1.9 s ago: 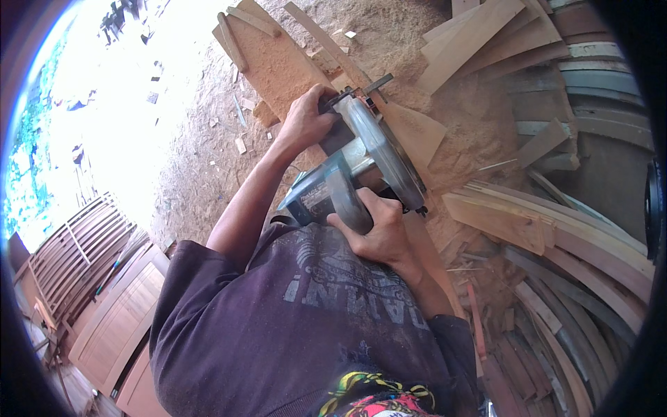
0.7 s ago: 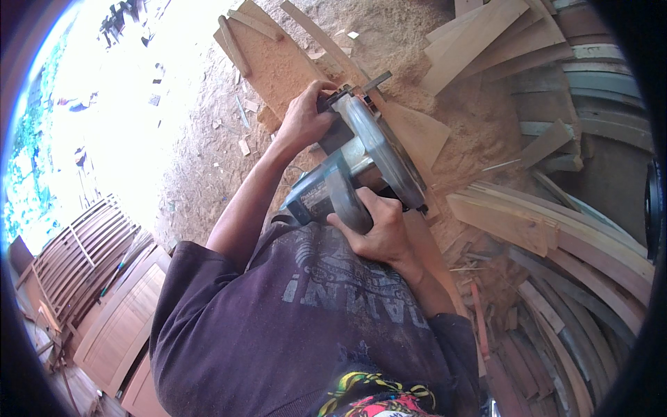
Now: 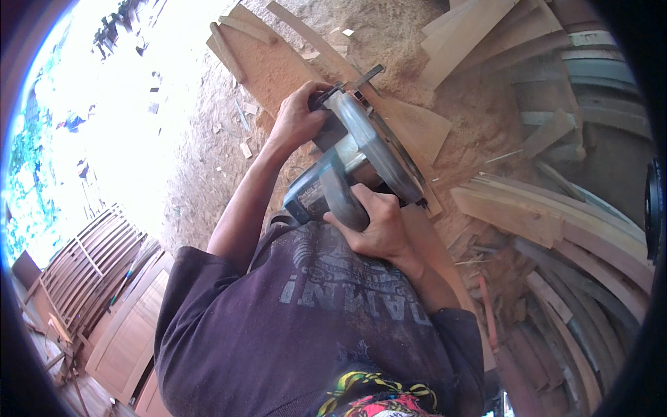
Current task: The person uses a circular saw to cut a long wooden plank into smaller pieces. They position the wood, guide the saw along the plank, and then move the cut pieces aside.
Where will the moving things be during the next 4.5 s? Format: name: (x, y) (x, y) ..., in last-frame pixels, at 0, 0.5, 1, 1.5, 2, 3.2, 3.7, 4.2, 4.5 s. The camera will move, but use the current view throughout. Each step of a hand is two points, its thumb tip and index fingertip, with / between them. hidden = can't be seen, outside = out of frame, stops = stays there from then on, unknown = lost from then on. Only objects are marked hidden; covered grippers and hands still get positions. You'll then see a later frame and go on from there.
teal and silver circular saw with wooden guide fence: (356, 162) (353, 162) (350, 166) (349, 172) (345, 170) (338, 174) (337, 173) (327, 164) (289, 134)
left hand: (323, 110)/(329, 90) (323, 112)/(327, 93) (321, 114)/(324, 93) (319, 118)/(322, 96) (313, 119)/(318, 97) (303, 120)/(311, 99) (311, 118)/(310, 99) (300, 111)/(303, 93) (255, 86)/(263, 65)
right hand: (330, 215)/(349, 205) (330, 219)/(348, 205) (328, 221)/(344, 207) (327, 226)/(341, 214) (324, 228)/(339, 215) (320, 237)/(331, 216) (317, 236)/(330, 215) (302, 228)/(318, 208) (270, 201)/(278, 175)

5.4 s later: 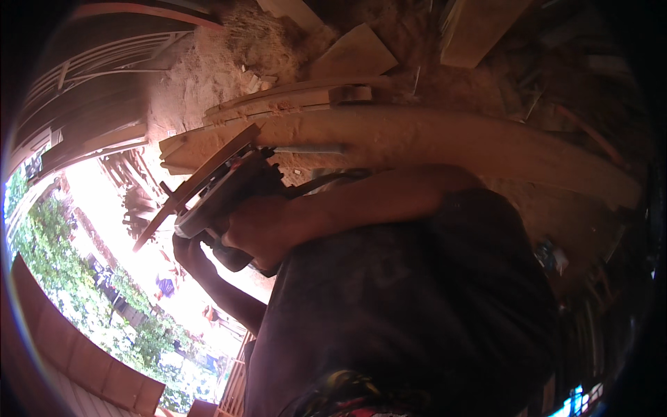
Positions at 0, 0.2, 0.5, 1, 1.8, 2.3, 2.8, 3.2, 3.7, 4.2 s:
teal and silver circular saw with wooden guide fence: (227, 200) (250, 205) (277, 208) (284, 213) (277, 173) (403, 70) (452, 39) (429, 47) (470, 77) (498, 98)
left hand: (194, 230)/(189, 220) (221, 228)/(213, 218) (245, 230)/(234, 220) (254, 234)/(241, 223) (233, 165)/(217, 145) (252, 168)/(252, 152) (288, 153)/(292, 142) (276, 172)/(279, 162) (285, 167)/(282, 159) (315, 149)/(311, 143)
right hand: (260, 261)/(240, 246) (293, 264)/(271, 247) (322, 265)/(300, 247) (329, 261)/(308, 249) (296, 239)/(280, 207) (464, 10)/(440, 27) (532, 4)/(506, 16) outside/(453, 0) (465, 63)/(469, 62) (490, 117)/(491, 98)

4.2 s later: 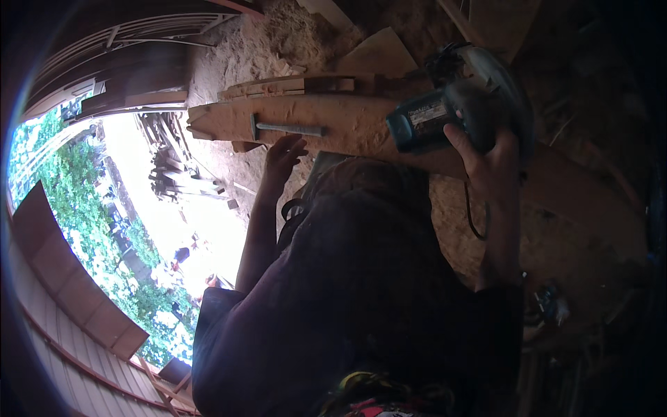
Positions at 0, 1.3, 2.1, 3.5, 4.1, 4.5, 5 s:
teal and silver circular saw with wooden guide fence: (467, 106) (316, 105) (328, 115) (311, 118) (286, 115) (270, 114) (255, 115)
left hand: (301, 142)/(302, 137) (421, 105)/(427, 91) (280, 87)/(271, 85) (274, 83)/(283, 104) (249, 84)/(261, 102) (238, 89)/(250, 104) (226, 91)/(240, 105)
right hand: (450, 125)/(462, 107) (337, 185)/(339, 157) (329, 191)/(331, 164) (313, 171)/(312, 147) (287, 165)/(289, 143) (269, 160)/(271, 139) (252, 156)/(256, 137)

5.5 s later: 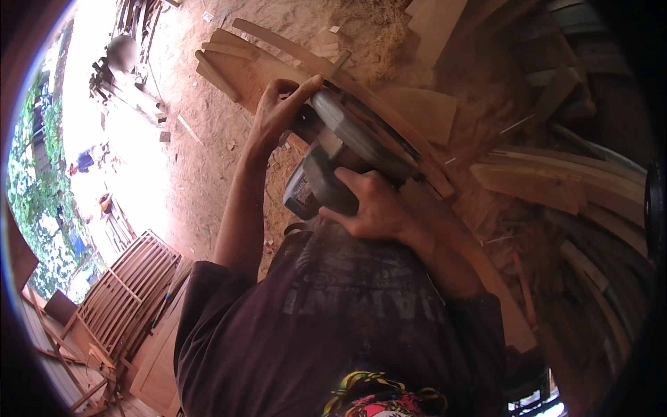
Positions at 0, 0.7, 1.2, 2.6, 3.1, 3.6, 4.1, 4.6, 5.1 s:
teal and silver circular saw with wooden guide fence: (342, 149) (324, 134) (280, 107) (257, 159) (279, 161) (280, 160) (273, 150) (283, 166) (275, 158)
left hand: (318, 82)/(298, 90) (297, 67)/(283, 79) (227, 39)/(234, 47) (183, 160)/(192, 151) (197, 159)/(206, 154) (204, 152)/(211, 147) (199, 138)/(214, 136) (208, 149)/(226, 142) (210, 134)/(226, 134)
right hand: (325, 211)/(336, 186) (304, 195)/(314, 170) (262, 161)/(269, 135) (281, 218)/(258, 195) (304, 225)/(276, 199) (310, 220)/(287, 194) (301, 210)/(287, 190) (305, 225)/(285, 204) (281, 214)/(268, 196)

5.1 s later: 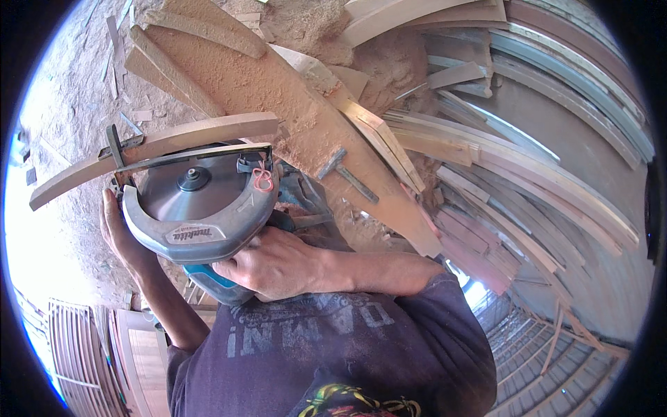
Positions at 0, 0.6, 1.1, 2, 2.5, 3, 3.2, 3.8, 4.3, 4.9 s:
teal and silver circular saw with wooden guide fence: (200, 208) (203, 207) (201, 208) (198, 207) (156, 202) (95, 221) (74, 213) hidden hidden hidden
left hand: (106, 197)/(120, 186) (102, 190)/(115, 187) (105, 200)/(117, 195) (122, 207)/(124, 192) (106, 202)/(111, 191) (68, 226)/(76, 214) (54, 218)/(61, 208) unknown
right hand: (244, 271)/(224, 260) (244, 270)/(228, 260) (248, 260)/(224, 246) (239, 254)/(214, 236) (199, 237)/(186, 219) (123, 252)/(113, 235) (98, 241)/(89, 224) unknown

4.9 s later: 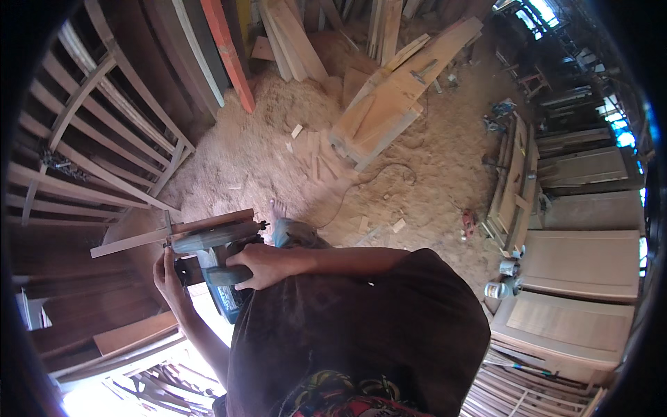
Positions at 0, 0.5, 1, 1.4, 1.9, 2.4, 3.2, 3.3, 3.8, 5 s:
teal and silver circular saw with wooden guide fence: (217, 261) (225, 234) (251, 155) (258, 97) (276, 72) (320, 52) (340, 55) (338, 52) (329, 47) (358, 70)
left hand: (166, 249)/(171, 249) (186, 202)/(181, 199) (239, 118)/(232, 117) (259, 74)/(250, 73) (274, 50)/(264, 54) (322, 31)/(310, 35) (353, 48)/(345, 54) (348, 47)/(341, 52) (342, 42)/(336, 49) (386, 74)/(385, 75)
right hand: (240, 287)/(232, 268) (236, 264)/(235, 241) (246, 183)/(254, 170) (249, 120)/(257, 111) (270, 84)/(277, 82) (316, 61)/(321, 64) (331, 48)/(335, 56) (328, 44)/(332, 51) (321, 38)/(327, 45) (341, 57)/(352, 63)

